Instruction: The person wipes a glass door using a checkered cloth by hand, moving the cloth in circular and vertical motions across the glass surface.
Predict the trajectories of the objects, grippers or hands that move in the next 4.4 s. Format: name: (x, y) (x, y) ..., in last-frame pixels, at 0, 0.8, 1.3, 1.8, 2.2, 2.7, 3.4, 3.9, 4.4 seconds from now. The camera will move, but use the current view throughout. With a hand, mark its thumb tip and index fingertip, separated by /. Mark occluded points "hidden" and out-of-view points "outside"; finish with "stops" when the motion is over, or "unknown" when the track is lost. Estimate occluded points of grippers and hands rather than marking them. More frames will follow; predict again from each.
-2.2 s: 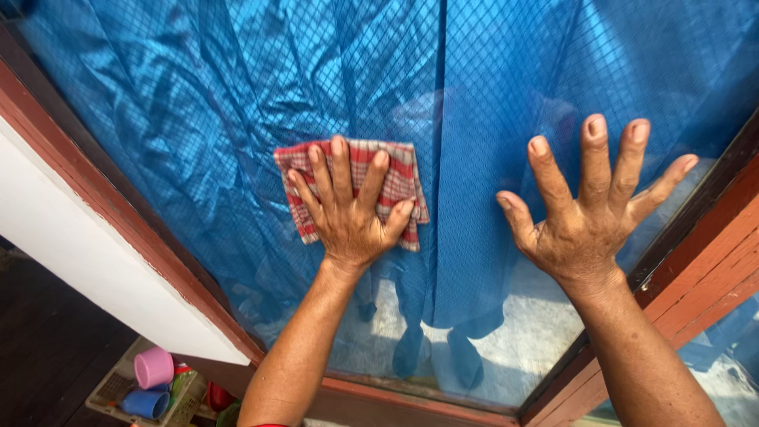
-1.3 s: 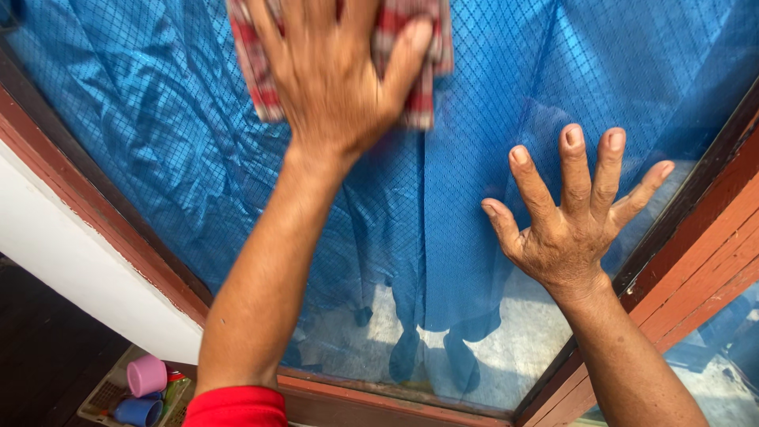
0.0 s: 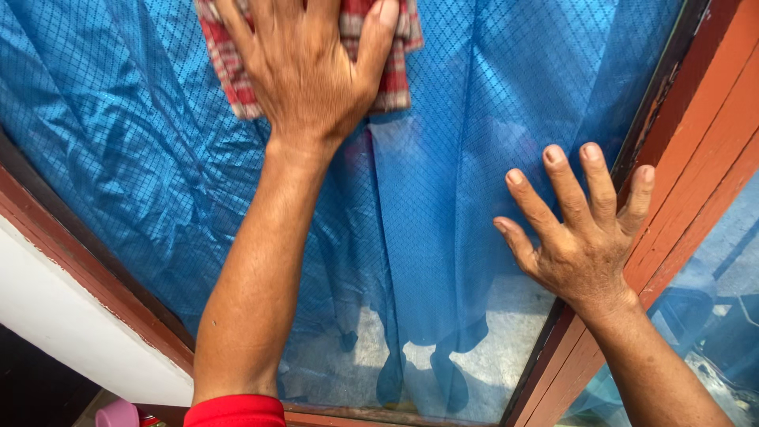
red and white checkered cloth: (308, 45) (362, 232) (358, 179) (354, 112) (376, 224) (387, 209) (405, 182) (421, 177) (445, 96)
left hand: (393, 19)/outside (416, 230)/(389, 186) unknown
right hand: (497, 223)/(512, 178) (528, 226)/(546, 178) (523, 221)/(550, 179) (518, 214)/(543, 175) (523, 215)/(545, 174) (547, 213)/(565, 173) (566, 216)/(584, 173) (577, 209)/(589, 176) (593, 202)/(596, 173)

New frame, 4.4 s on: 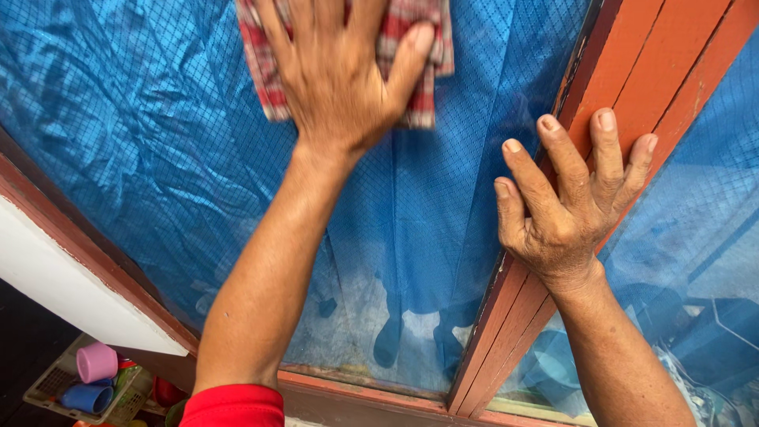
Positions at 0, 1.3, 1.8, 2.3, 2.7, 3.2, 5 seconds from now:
red and white checkered cloth: (346, 52) (394, 14) (431, 43) (454, 82) (466, 158) (454, 218) (456, 168)
left hand: (428, 47)/outside (478, 26)/outside (515, 35)/outside (532, 57)/(507, 38) (519, 172)/(530, 129) (500, 239)/(507, 204) (330, 250)/(308, 218)
right hand: (498, 178)/(507, 150) (549, 179)/(553, 154) (549, 173)/(550, 152) (566, 182)/(564, 154) (578, 192)/(583, 150) (570, 224)/(575, 186) (409, 149)/(474, 114)

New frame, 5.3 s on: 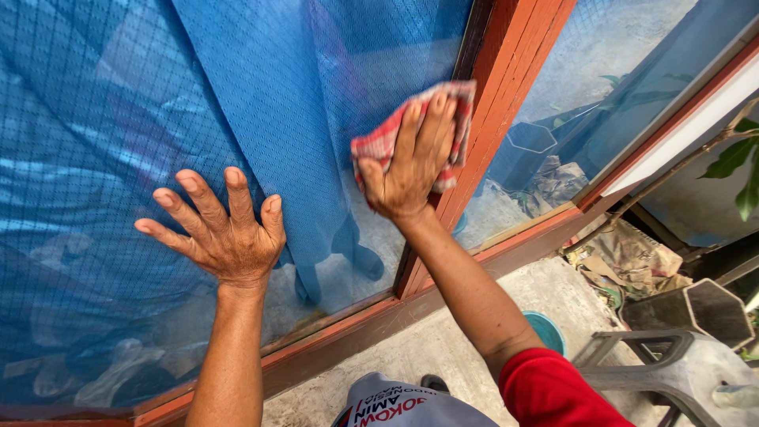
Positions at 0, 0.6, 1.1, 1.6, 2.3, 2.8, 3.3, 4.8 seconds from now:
red and white checkered cloth: (417, 140) (421, 102) (424, 63) (397, 156) (414, 80) outside (441, 40) hidden

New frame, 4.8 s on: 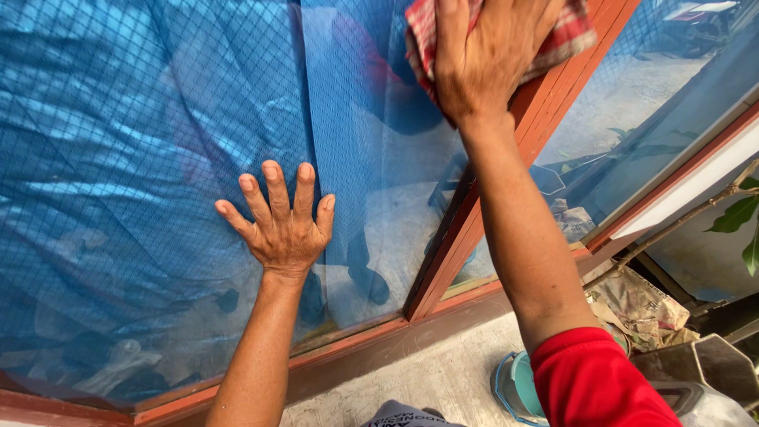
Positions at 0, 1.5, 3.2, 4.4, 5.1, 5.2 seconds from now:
red and white checkered cloth: hidden (498, 26) (474, 68) (491, 0) (416, 215) (415, 215)

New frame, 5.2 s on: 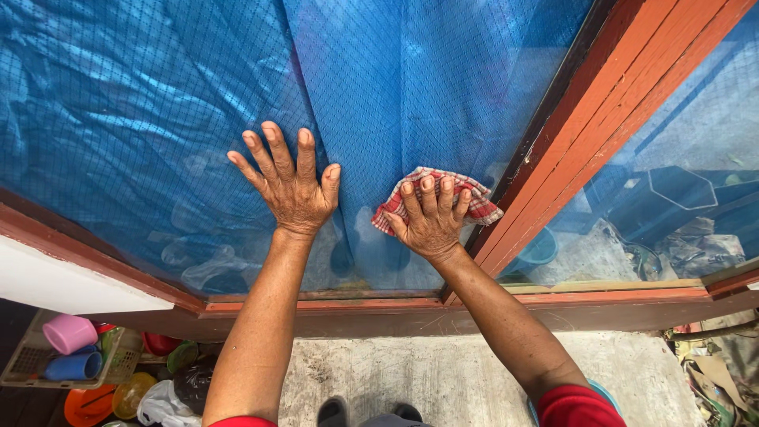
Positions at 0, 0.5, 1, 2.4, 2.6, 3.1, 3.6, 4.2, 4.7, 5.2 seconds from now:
red and white checkered cloth: (435, 202) outside outside (350, 11) (350, 134) (355, 12) (343, 107) (336, 169) (307, 10) outside
left hand: (334, 165)/(302, 132) (261, 154)/(222, 118) (257, 152)/(217, 115) (254, 157)/(214, 121) stops
right hand: (387, 214)/(405, 185) (340, 8)/outside outside (303, 21)/outside (314, 144)/(337, 96) (306, 33)/outside unknown

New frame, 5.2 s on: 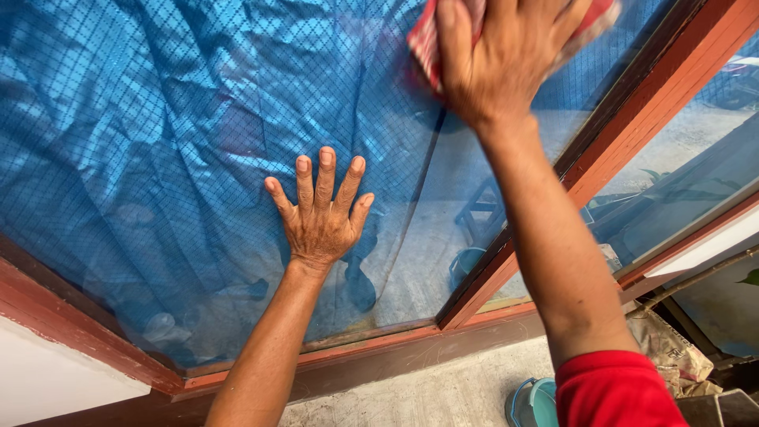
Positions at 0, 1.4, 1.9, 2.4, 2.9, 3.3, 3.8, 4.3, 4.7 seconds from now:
red and white checkered cloth: (508, 28) (458, 43) (382, 201) (419, 71) (415, 65) (365, 209) (396, 61) (376, 54) (352, 199)
left hand: (372, 195)/(359, 162) (289, 186)/(261, 151) (286, 185)/(259, 152) (287, 185)/(255, 153) (286, 185)/(257, 153) (284, 185)/(255, 154) (288, 183)/(254, 151) (285, 185)/(255, 154) (254, 191)/(224, 155)
right hand: (448, 25)/outside (414, 10)/outside (345, 208)/(377, 170) (366, 67)/outside (363, 65)/(402, 5) (329, 215)/(352, 177) (340, 66)/outside (319, 44)/outside (311, 211)/(330, 170)

